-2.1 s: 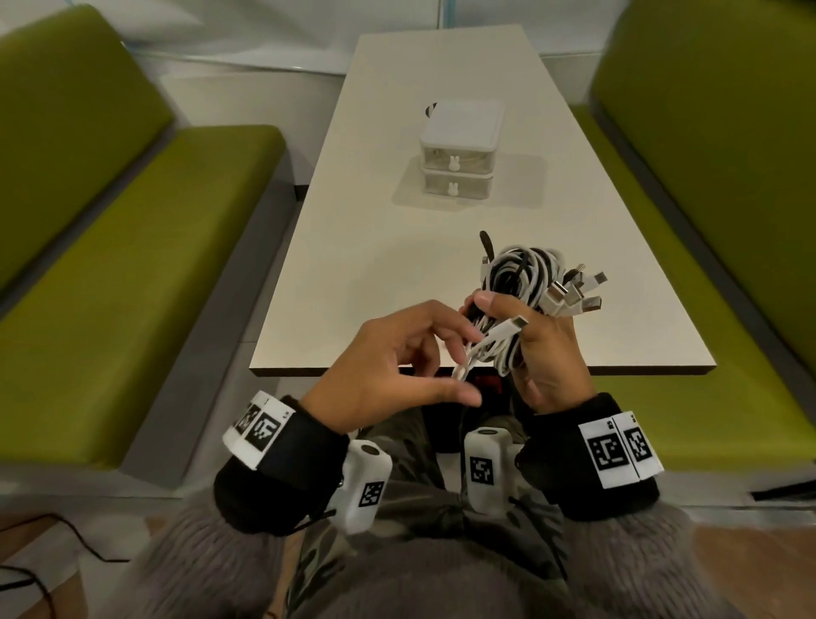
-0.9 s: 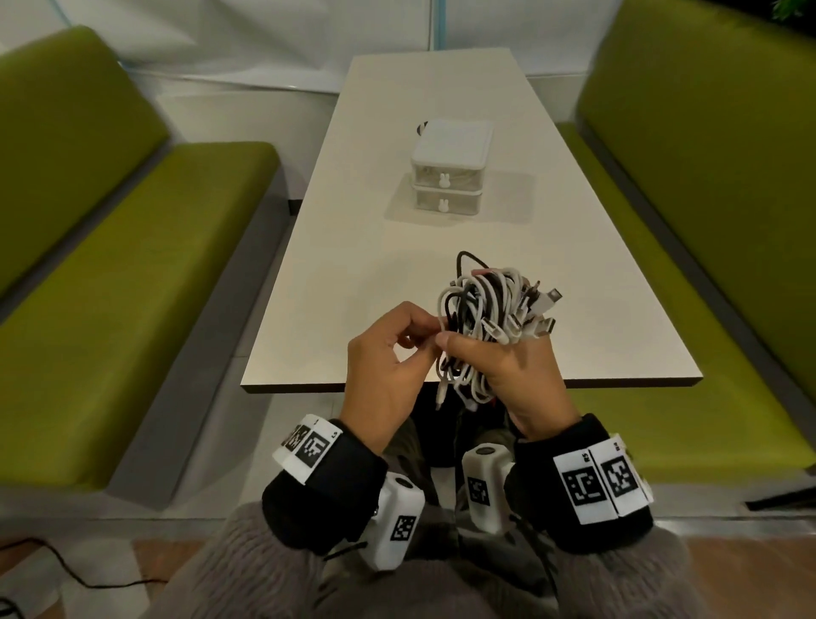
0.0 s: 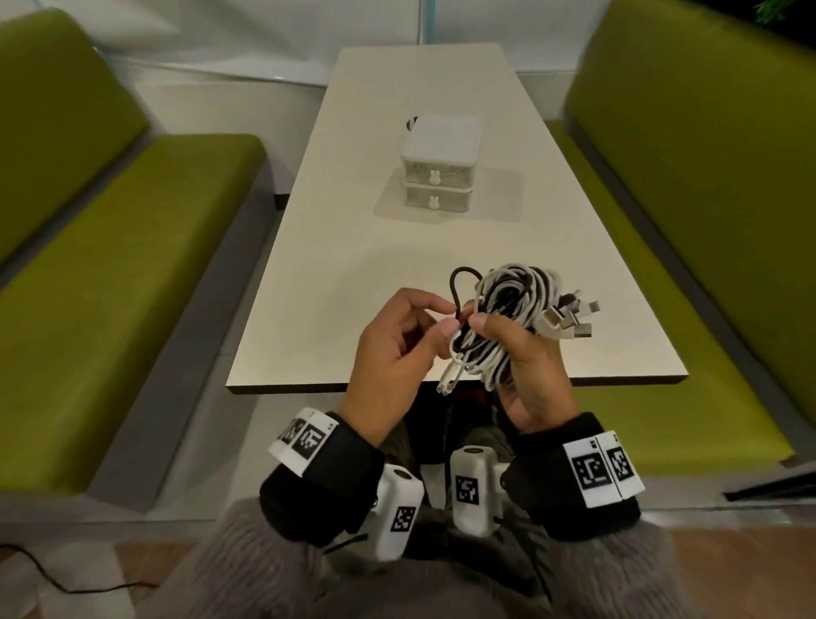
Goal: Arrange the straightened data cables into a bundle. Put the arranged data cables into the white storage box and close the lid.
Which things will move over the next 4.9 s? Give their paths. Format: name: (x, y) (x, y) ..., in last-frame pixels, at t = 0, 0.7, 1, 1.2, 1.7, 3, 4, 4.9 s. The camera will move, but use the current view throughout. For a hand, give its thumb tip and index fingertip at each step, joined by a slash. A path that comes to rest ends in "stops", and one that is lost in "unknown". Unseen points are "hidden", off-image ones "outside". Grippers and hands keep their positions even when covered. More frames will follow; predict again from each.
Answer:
bundle of black and white cables: (510, 314) (496, 323) (512, 315) (561, 303) (537, 317) (413, 299) (353, 245) (382, 183)
white storage box with drawers: (441, 158) (441, 158) (441, 158) (441, 158) (441, 158) (441, 158) (420, 137) (407, 232)
clear plastic drawer: (437, 198) (437, 198) (437, 198) (437, 198) (437, 198) (437, 198) (406, 184) (401, 288)
left hand: (451, 317)/(451, 304) (433, 340)/(452, 305) (448, 346)/(433, 314) (419, 375)/(420, 360) (380, 298)/(397, 300) (437, 334)/(450, 291) (381, 252)/(371, 239) (404, 202)/(371, 171)
right hand: (468, 320)/(466, 308) (452, 333)/(441, 301) (471, 320)/(469, 312) (525, 299)/(533, 289) (497, 321)/(501, 305) (365, 295)/(383, 271) (409, 186)/(428, 150) (415, 294)/(414, 249)

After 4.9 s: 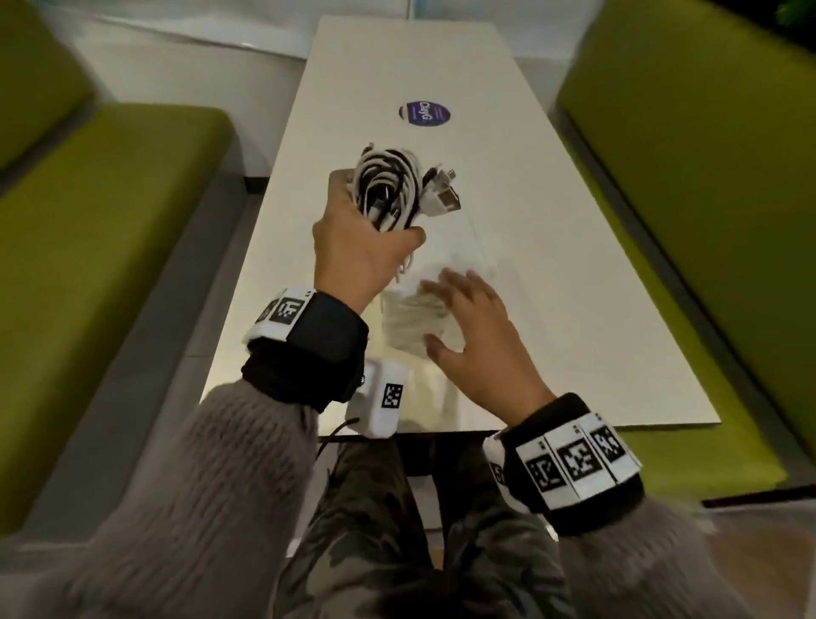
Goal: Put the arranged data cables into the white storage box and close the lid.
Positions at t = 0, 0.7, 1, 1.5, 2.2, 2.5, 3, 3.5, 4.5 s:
bundle of black and white cables: (390, 198) (427, 219) (423, 201) (420, 192) (435, 261) (427, 303) (426, 308) (418, 313) (425, 324)
white storage box with drawers: (431, 274) (436, 216) stops
clear plastic drawer: (414, 334) (446, 333) (442, 351) (429, 331) (467, 375) stops
left hand: (417, 224)/(375, 182) (444, 254)/(434, 207) (439, 236)/(432, 192) (427, 226)/(426, 182) (460, 295)/(430, 241) (453, 331)/(422, 286) (431, 317)/(409, 301) (414, 329)/(395, 276) (424, 349)/(437, 297)
right hand: (427, 335)/(425, 278) (430, 326)/(426, 343) (422, 367)/(419, 390) (429, 373)/(412, 369) (471, 356)/(464, 324) (470, 357)/(480, 309) (433, 314)/(445, 285) (417, 321)/(438, 292) (423, 349)/(434, 310)

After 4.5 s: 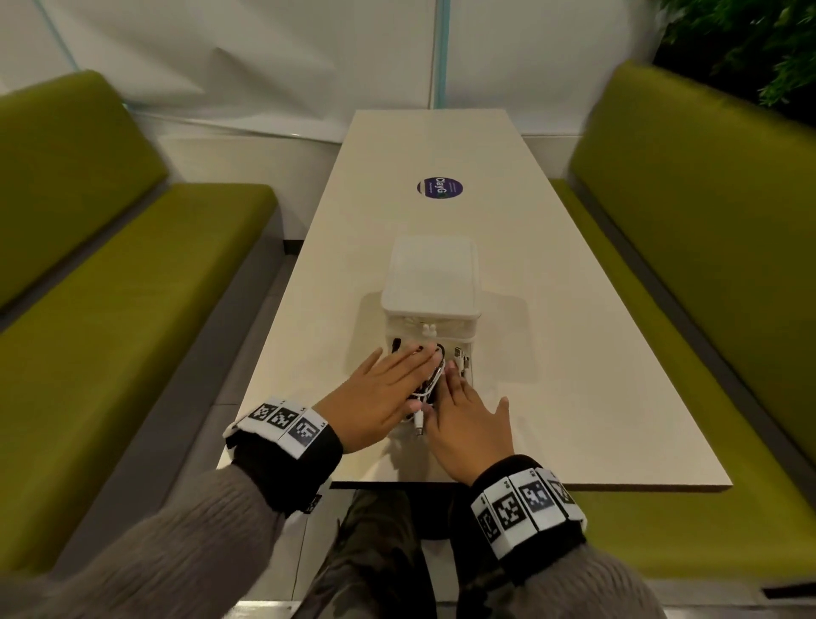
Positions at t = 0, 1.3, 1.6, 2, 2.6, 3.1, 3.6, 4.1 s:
bundle of black and white cables: (428, 376) (425, 384) (421, 379) (416, 377) (416, 372) (420, 361) (422, 358) (425, 368)
clear plastic drawer: (418, 424) (418, 424) (418, 424) (418, 424) (414, 388) (418, 383) (425, 390) (425, 390)
left hand: (424, 400)/(438, 352) (420, 385)/(432, 355) (420, 373)/(402, 336) (414, 359)/(406, 268) (421, 342)/(408, 284) (406, 360)/(398, 282) (411, 358)/(401, 283) (421, 358)/(415, 283)
right hand: (426, 400)/(438, 364) (407, 430)/(439, 365) (414, 419)/(435, 364) (406, 418)/(433, 360) (405, 402)/(431, 341) (412, 396)/(430, 330) (425, 364)/(432, 335) (419, 373)/(481, 307)

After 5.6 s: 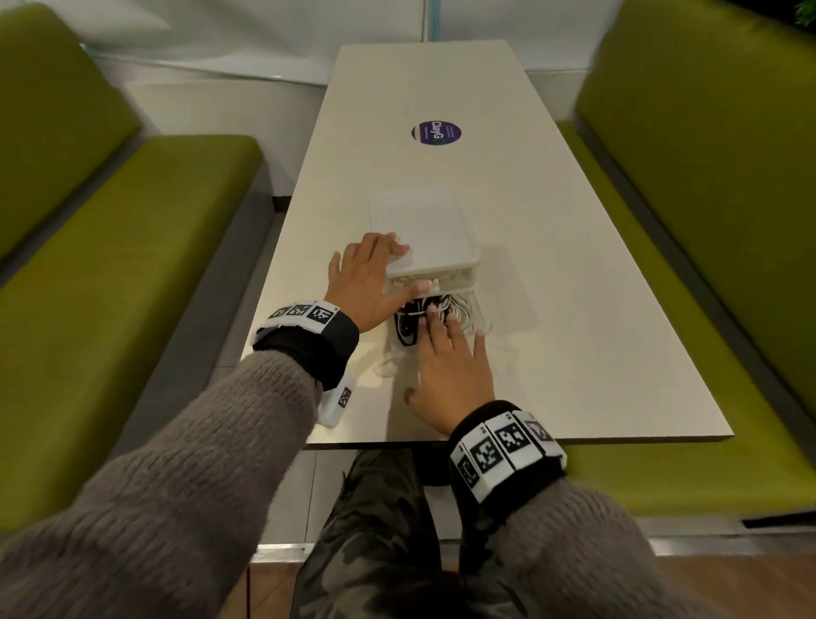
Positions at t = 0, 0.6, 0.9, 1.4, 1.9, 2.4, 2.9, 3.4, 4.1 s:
clear plastic drawer: (433, 332) (428, 332) (416, 325) (423, 324) (423, 324) (423, 324) (430, 322) (429, 310) (439, 308)
left hand: (430, 288)/(402, 248) (438, 280)/(440, 231) (429, 271)/(439, 235) (431, 275)/(441, 240) (431, 274)/(441, 238) (433, 276)/(440, 238) (409, 331)/(437, 240) (416, 308)/(438, 239) (427, 306)/(440, 239)
right hand: (403, 382)/(423, 311) (418, 381)/(415, 317) (406, 363)/(420, 300) (468, 308)/(457, 300) (425, 310)/(467, 296) (435, 312)/(485, 264) (450, 325)/(450, 249) (441, 318)/(454, 261) (424, 321)/(427, 334)

